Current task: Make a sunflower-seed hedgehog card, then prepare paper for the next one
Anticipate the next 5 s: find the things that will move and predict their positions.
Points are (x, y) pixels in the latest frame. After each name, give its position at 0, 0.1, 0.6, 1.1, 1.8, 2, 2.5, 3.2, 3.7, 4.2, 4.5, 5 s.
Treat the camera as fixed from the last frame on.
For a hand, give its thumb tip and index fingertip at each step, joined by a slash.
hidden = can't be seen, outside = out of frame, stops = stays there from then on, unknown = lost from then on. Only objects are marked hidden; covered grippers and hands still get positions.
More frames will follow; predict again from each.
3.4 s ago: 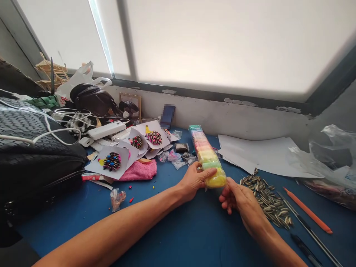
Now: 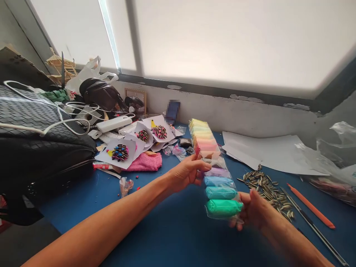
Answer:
clear plastic clay bag: (212, 169) (211, 170) (212, 168) (213, 169) (213, 168) (214, 168) (216, 170) (225, 171) (223, 167) (225, 170) (225, 168) (224, 167)
bunch of coloured clay packets: (212, 169) (211, 170) (212, 168) (213, 169) (213, 168) (214, 168) (216, 170) (225, 171) (223, 167) (225, 170) (225, 168) (224, 167)
left hand: (214, 168)/(217, 160) (212, 169)/(216, 161) (221, 165)/(219, 167) (229, 184)/(222, 178) (231, 183)/(225, 181) (231, 182)/(224, 181) (235, 181)/(229, 188) (224, 170)/(220, 181) (231, 200)/(217, 205) (232, 195)/(225, 199) (231, 192)/(226, 193) (228, 195)/(238, 178)
right hand: (244, 184)/(231, 207) (234, 197)/(225, 219) (222, 203)/(222, 216) (219, 212)/(229, 221) (217, 204)/(220, 223) (215, 209)/(222, 225) (229, 213)/(231, 231) (226, 201)/(225, 220) (226, 199)/(228, 223) (227, 205)/(235, 223) (231, 204)/(241, 220) (230, 203)/(225, 216)

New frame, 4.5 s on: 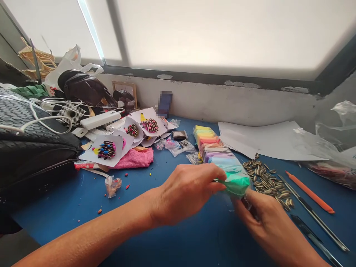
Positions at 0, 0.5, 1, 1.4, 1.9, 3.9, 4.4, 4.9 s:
clear plastic clay bag: (220, 159) (219, 157) (221, 158) (220, 158) (220, 158) (266, 153) (242, 161) (216, 178)
bunch of coloured clay packets: (220, 159) (219, 157) (221, 158) (220, 158) (220, 158) (266, 153) (242, 161) (216, 178)
left hand: (227, 185)/(222, 186) (223, 188)/(234, 169) (214, 180)/(235, 171) (209, 178)/(230, 172) (224, 198)/(237, 180) (207, 164)/(208, 128) (211, 171)/(210, 149) (206, 172)/(197, 169)
right hand: (227, 197)/(239, 213) (226, 196)/(221, 210) (241, 189)/(240, 200) (241, 187)/(234, 179) (239, 190)/(223, 178) unknown

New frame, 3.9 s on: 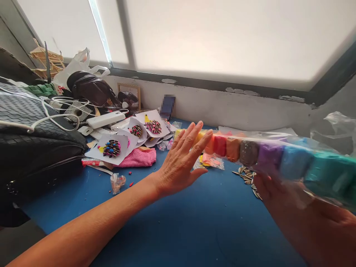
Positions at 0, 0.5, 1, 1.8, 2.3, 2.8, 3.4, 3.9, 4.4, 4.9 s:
clear plastic clay bag: (261, 156) (239, 163) (216, 179) (206, 173) (207, 174) (206, 174) (200, 181) (198, 184) stops
bunch of coloured clay packets: (261, 156) (239, 163) (216, 179) (206, 178) (207, 180) (206, 180) (199, 187) (198, 186) (194, 191) (196, 183)
left hand: (207, 165)/(210, 131) (212, 171)/(211, 151) (206, 173)/(198, 169) (251, 179)/(228, 177) (240, 170)/(226, 173) (241, 168)/(227, 176) (238, 174)/(219, 183) (231, 213)/(218, 186) (242, 208)/(239, 169) (231, 173)/(240, 170)

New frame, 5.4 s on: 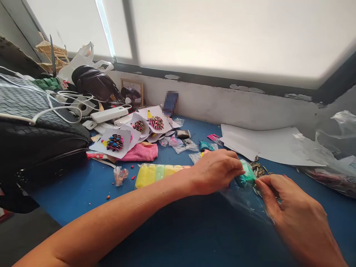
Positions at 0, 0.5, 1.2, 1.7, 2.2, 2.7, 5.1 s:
clear plastic clay bag: (197, 178) (197, 179) (193, 176) (195, 181) (201, 184) (201, 183) (194, 176)
bunch of coloured clay packets: (197, 178) (197, 179) (193, 176) (195, 182) (201, 186) (201, 185) (194, 176)
left hand: (246, 171)/(238, 178) (247, 169)/(232, 177) (236, 161)/(233, 164) (222, 170)/(207, 166) (220, 158)/(208, 163) (218, 155)/(204, 160) (184, 166)/(175, 167)
right hand: (259, 181)/(258, 190) (255, 179)/(258, 192) (246, 191)/(246, 182) (224, 197)/(222, 194) (216, 202)/(221, 222) unknown

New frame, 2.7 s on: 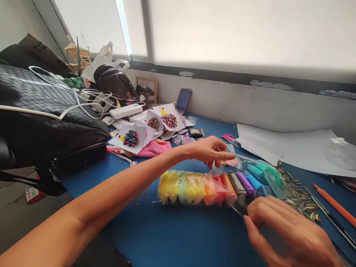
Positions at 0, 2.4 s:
clear plastic clay bag: (218, 186) (213, 178)
bunch of coloured clay packets: (218, 188) (213, 178)
left hand: (239, 157)/(222, 162) (200, 167)/(191, 167)

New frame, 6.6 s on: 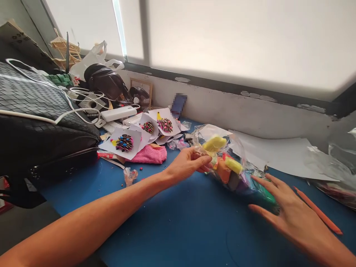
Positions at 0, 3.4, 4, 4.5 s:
clear plastic clay bag: (229, 162) (129, 132) stops
bunch of coloured clay packets: (233, 171) (223, 168) (221, 162) (218, 154)
left hand: (217, 157)/(212, 158) (226, 198)/(241, 185) (213, 175)/(228, 168) (211, 166)/(227, 152)
right hand: (253, 193)/(254, 175) (216, 197)/(206, 177) (231, 194)/(234, 175) (224, 177)/(227, 160)

